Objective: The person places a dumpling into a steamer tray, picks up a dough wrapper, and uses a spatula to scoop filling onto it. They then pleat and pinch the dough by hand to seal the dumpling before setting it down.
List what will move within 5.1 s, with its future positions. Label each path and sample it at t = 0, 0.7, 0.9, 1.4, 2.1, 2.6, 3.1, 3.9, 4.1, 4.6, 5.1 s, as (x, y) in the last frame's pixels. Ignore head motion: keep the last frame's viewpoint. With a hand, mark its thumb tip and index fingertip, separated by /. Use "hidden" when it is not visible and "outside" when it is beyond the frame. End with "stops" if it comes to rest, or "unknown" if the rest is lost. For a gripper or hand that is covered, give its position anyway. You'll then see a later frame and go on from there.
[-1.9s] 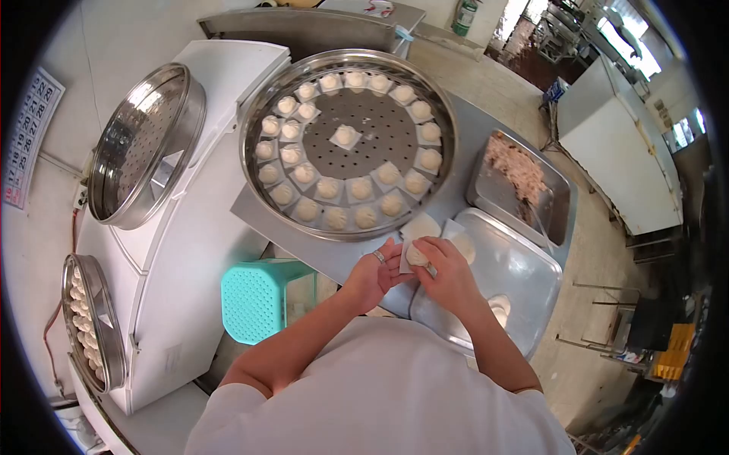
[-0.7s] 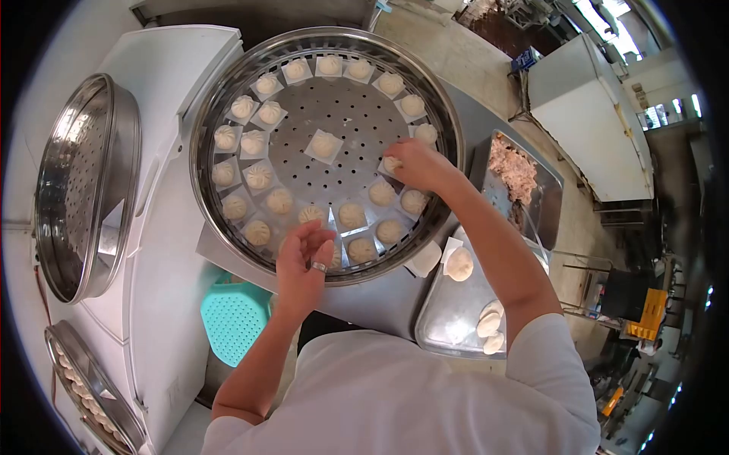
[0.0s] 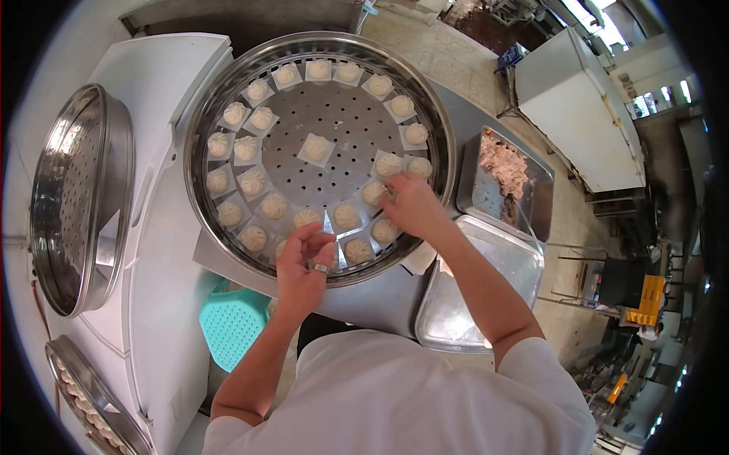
round dough wrapper: hidden hidden hidden hidden (495, 321) (503, 319) (518, 339) (516, 322) (513, 320) (487, 306) (477, 294)
flat metal spatula: (526, 222) (526, 222) (526, 222) (526, 222) (526, 222) (526, 222) (526, 222) (526, 222) (526, 222) (526, 222) (533, 205)
left hand: (328, 248)/(319, 226) (325, 250)/(317, 228) (327, 249)/(319, 227) (328, 249)/(320, 228) (364, 263)/(362, 244) (499, 340)/(498, 330) (519, 337)/(513, 333) (516, 310)/(509, 312) (510, 305)/(505, 305) (487, 298)/(482, 296) (473, 278)/(473, 281)
right hand: (385, 201)/(390, 187) (393, 182)/(393, 157) (399, 169)/(393, 151) (397, 170)/(392, 155) (533, 314)/(534, 312) (499, 328)/(504, 324) (527, 333)/(521, 339) (517, 325)/(514, 325) (521, 319)/(514, 321) (546, 268)/(541, 267) (546, 220)/(542, 215)

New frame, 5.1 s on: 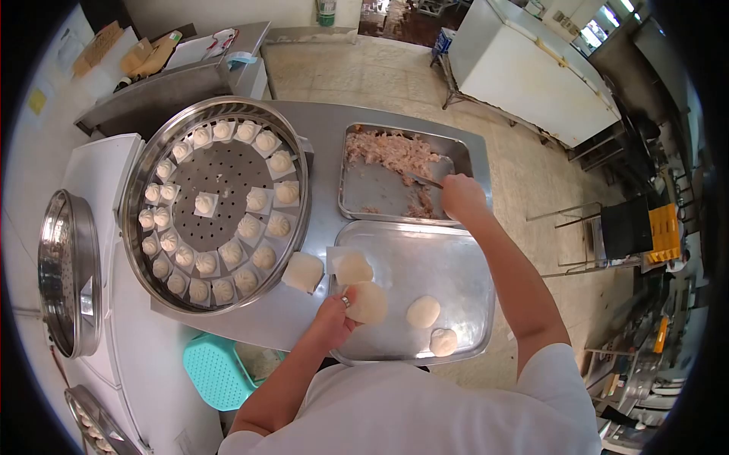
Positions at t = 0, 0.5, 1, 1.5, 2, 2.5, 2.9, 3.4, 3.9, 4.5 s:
round dough wrapper: (366, 303) (354, 300) (354, 294) (364, 291) (364, 274) (356, 256) (368, 193) (388, 184) (394, 195) (396, 194)
flat metal spatula: (434, 183) (425, 177) (416, 171) (433, 195) (389, 217) (384, 210) (405, 194) (413, 197) (421, 209) (462, 230)
left hand: (353, 286)/(366, 289) (347, 288)/(356, 289) (351, 283)/(360, 283) (362, 284)/(371, 288) (360, 268)/(372, 269) (343, 244)/(362, 249) (345, 180)/(361, 177) (372, 171)/(381, 168) (388, 183)/(394, 180) (380, 175)/(393, 176)
right hand: (448, 194)/(445, 191) (385, 159)/(385, 157) (427, 180)/(415, 175) (458, 191)/(450, 193) (415, 209)/(409, 211) (402, 206)/(398, 202) (429, 209)/(422, 194) (443, 230)/(434, 199) (447, 243)/(442, 217) (477, 255)/(473, 242)

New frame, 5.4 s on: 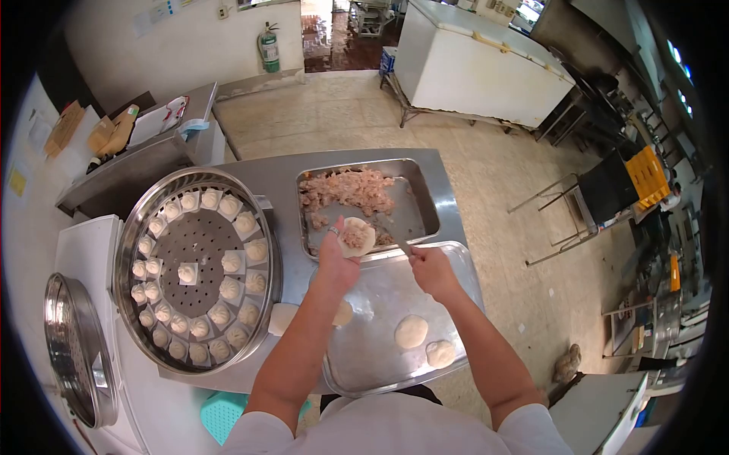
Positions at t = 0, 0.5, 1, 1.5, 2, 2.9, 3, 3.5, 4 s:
flat metal spatula: (401, 242) (414, 237) (382, 257) (387, 258) (396, 261) (389, 259) (392, 254) (397, 249) (390, 256)
left hand: (339, 221)/(350, 219) (336, 225)/(350, 222) (326, 233)/(351, 227) (326, 230)/(357, 225) (321, 232)/(352, 226) (337, 233)/(357, 228) (335, 233)/(355, 228) (338, 231)/(359, 224) (335, 229)/(364, 225)
right hand: (415, 257)/(410, 250) (439, 276)/(432, 254) (411, 293)/(403, 277) (411, 297)/(403, 279) (413, 295)/(406, 278) (417, 295)/(408, 280) (419, 295)/(411, 278) (419, 289)/(413, 271) (418, 297)/(410, 279)

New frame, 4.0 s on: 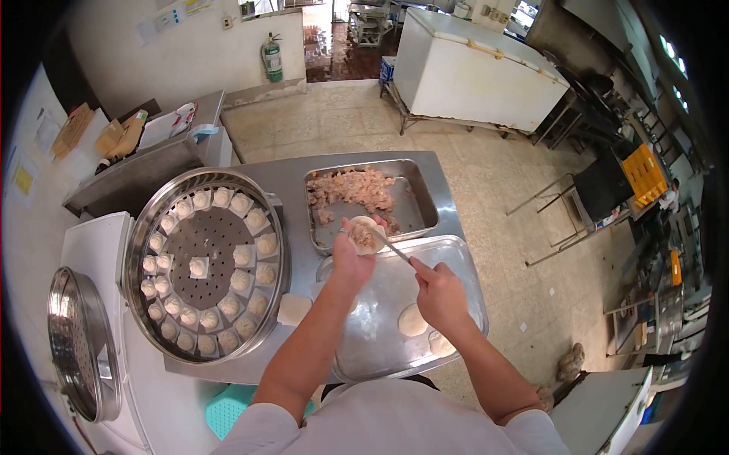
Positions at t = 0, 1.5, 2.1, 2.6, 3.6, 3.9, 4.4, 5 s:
round dough wrapper: (366, 235) (324, 268) (321, 277) (335, 292) (409, 322) (453, 334) (482, 355) (400, 380)
flat metal spatula: (392, 247) (423, 232) (376, 218) (384, 222) stops
left hand: (342, 219)/(368, 216) (317, 251)/(332, 255) (306, 261)/(317, 258) (318, 272)/(334, 270) (401, 307)/(417, 297) (452, 324)/(459, 314) (480, 350)/(484, 335) (404, 384)/(403, 370)
right hand: (419, 278)/(411, 262) (429, 246)/(423, 236) (382, 238)/(382, 233) (358, 286)/(350, 284) (532, 331)/(536, 330) (526, 351)/(522, 345) (501, 358)/(496, 364) (421, 378)/(419, 381)

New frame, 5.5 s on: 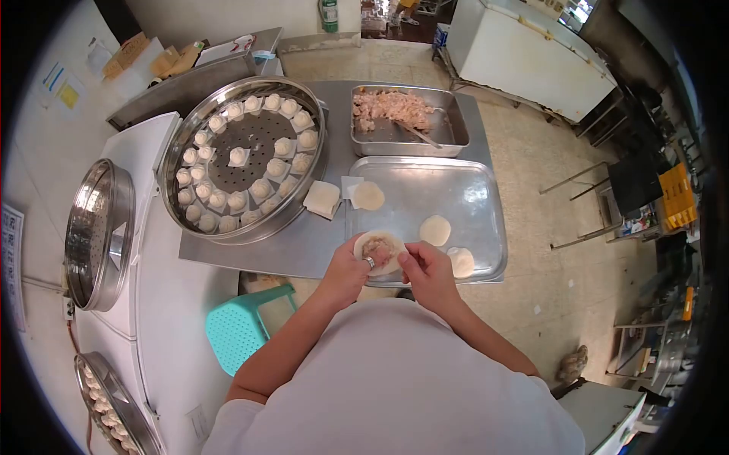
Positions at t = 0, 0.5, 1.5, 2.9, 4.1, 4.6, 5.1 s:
round dough wrapper: (379, 253) (396, 250) (405, 243) (400, 244) (395, 219) (389, 219) (387, 217)
left hand: (385, 254)/(386, 241) (400, 245)/(403, 238) (416, 240)/(418, 238) (409, 246)/(409, 247) (380, 196)/(398, 211) (373, 198)/(387, 207) (368, 196)/(388, 210)
right hand: (403, 253)/(402, 259) (418, 246)/(415, 244) (423, 240)/(422, 237) (416, 239)/(419, 239) (409, 226)/(411, 228) (401, 225)/(402, 222) (400, 227)/(402, 224)

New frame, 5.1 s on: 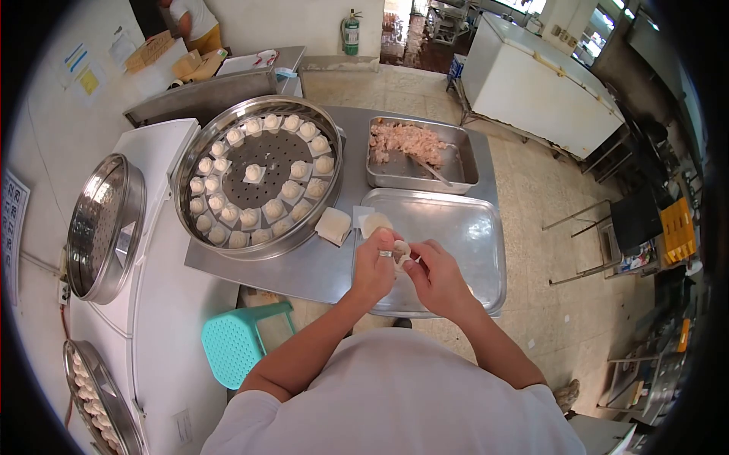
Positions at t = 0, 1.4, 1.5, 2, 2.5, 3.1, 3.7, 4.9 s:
round dough wrapper: (400, 253) (400, 257) (399, 256) (392, 249) (388, 240) (390, 252) (397, 272) (403, 273)
left hand: (384, 232)/(400, 245) (385, 224)/(399, 245) (381, 221)/(399, 245) (368, 203)/(398, 242) (367, 197)/(398, 230) (363, 196)/(400, 245) (378, 216)/(416, 264) (372, 224)/(410, 261)
right hand: (411, 263)/(412, 260) (412, 259)/(412, 256) (413, 257)/(413, 251) (411, 252)/(408, 249) (405, 241)/(408, 239) (407, 253)/(404, 248) (420, 270)/(411, 266) (417, 268)/(415, 260)

